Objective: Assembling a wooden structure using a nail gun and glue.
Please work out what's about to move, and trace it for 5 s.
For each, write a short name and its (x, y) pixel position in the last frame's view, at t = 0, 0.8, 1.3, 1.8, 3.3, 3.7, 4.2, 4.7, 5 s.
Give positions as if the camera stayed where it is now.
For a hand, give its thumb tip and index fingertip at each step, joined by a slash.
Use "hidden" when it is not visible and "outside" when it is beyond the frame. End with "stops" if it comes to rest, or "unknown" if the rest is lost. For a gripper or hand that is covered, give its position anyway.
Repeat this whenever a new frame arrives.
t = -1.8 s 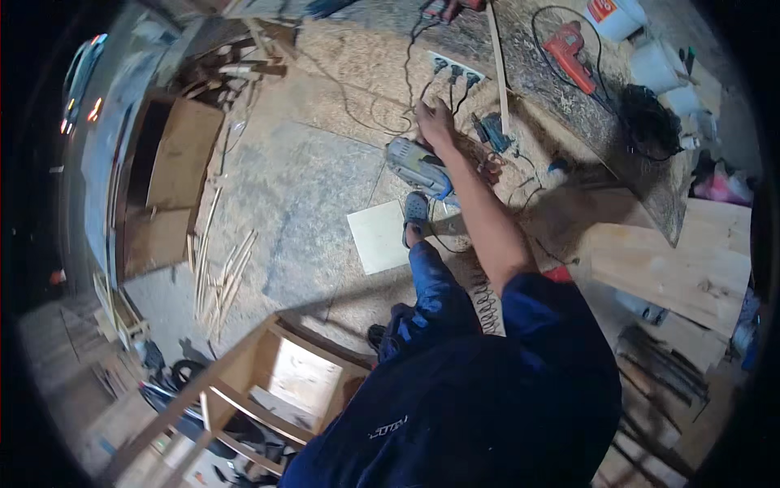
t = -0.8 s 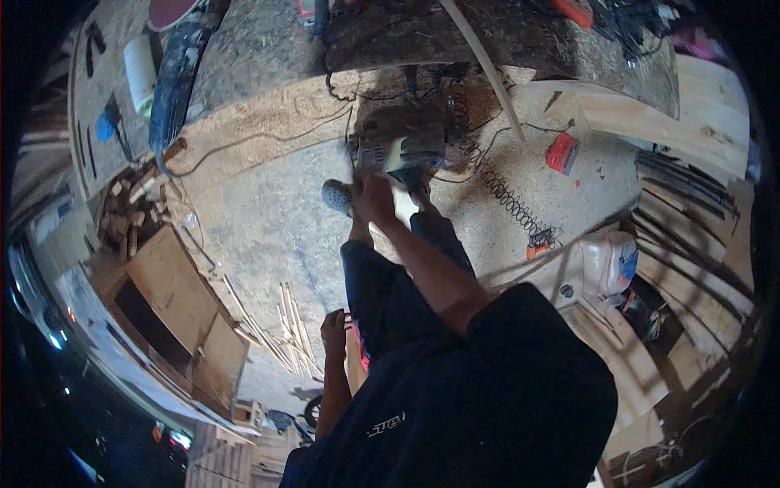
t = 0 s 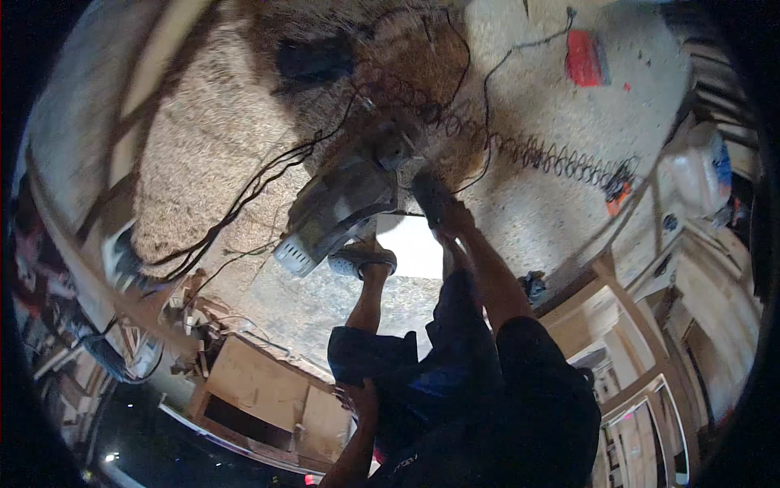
thick black saw power cord with plug: (487, 134) (489, 195) (494, 239) (616, 231) (245, 187) (203, 102) (190, 116) (158, 155) (147, 183)
left hand: (366, 378)/(333, 384) (432, 344)/(421, 327) (414, 349)/(426, 349) (394, 319)/(398, 323) (422, 310)/(429, 303) (422, 320)/(427, 311) stops
right hand: (437, 217)/(442, 202) (384, 307)/(386, 298) (488, 271)/(501, 257) (688, 196)/(665, 176) (168, 384)/(146, 369) (142, 291)/(129, 275) (147, 278)/(133, 260) (138, 270)/(124, 251) (136, 271)/(118, 253)

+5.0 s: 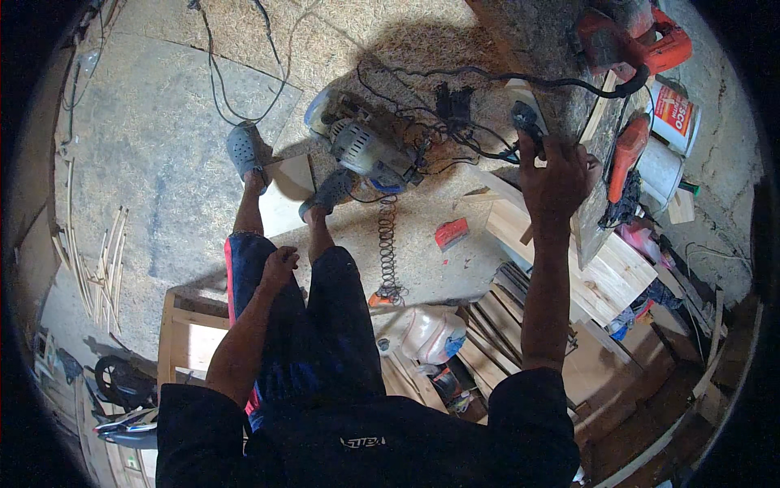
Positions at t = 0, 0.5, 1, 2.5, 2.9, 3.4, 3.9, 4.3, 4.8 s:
thin wooden strip: (590, 132) (590, 132) (591, 153) hidden hidden (444, 405) (416, 425) (462, 392) (457, 391)
black pencil: hidden hidden hidden hidden hidden (352, 436) (381, 433) (406, 420) (431, 398)
right hand: (526, 136)/(545, 142) (529, 134)/(547, 143) (570, 140)/(584, 147) unknown

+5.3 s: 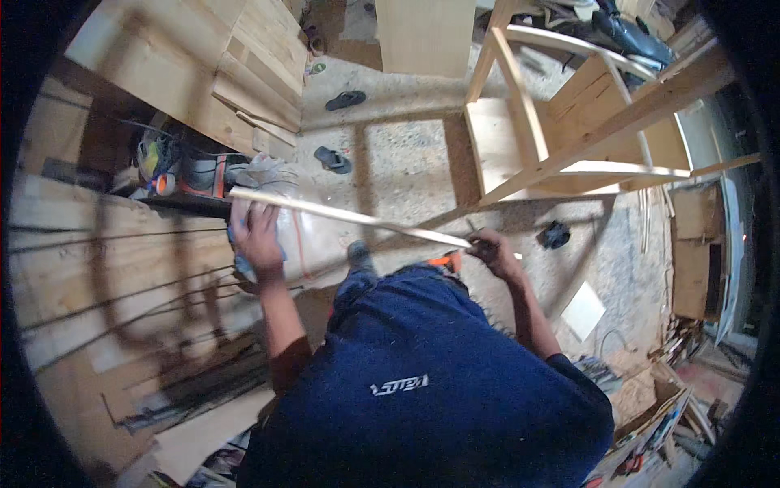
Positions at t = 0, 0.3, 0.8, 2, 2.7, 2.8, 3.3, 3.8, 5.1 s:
thin wooden strip: (372, 222) (386, 161) (449, 106) (474, 163) stops
black pencil: (475, 232) (494, 243) (520, 222) (490, 222) (482, 219) (482, 218) (482, 216) (482, 215) hidden
left hand: (259, 211)/(246, 198) (316, 103)/(301, 89) (408, 39)/(397, 30) (459, 113)/(459, 113) (467, 111)/(465, 112) (466, 110)/(465, 111) (474, 166)/(481, 165) stops
right hand: (469, 249)/(469, 242) (475, 259)/(481, 250) (503, 219)/(511, 222) (482, 216)/(487, 218) stops

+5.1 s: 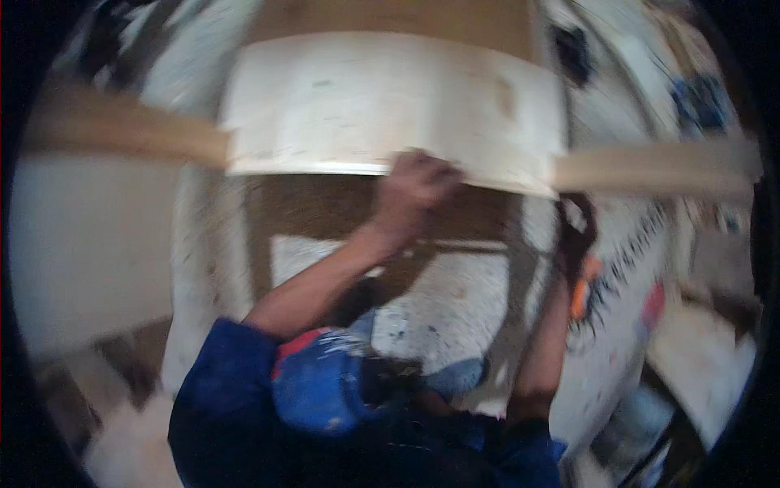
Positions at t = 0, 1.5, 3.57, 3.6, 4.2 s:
thin wooden strip: (408, 172) (488, 180) (580, 312) (595, 339) hidden
black pencil: hidden (577, 222) (611, 372) (618, 397) hidden
left hand: (446, 190)/(461, 175) (438, 182)/(458, 172) (506, 277)/(523, 265) (523, 316)/(541, 301) unknown
right hand: (564, 206)/(571, 193) (554, 202)/(563, 196) (617, 349)/(624, 338) (623, 377)/(634, 365) unknown

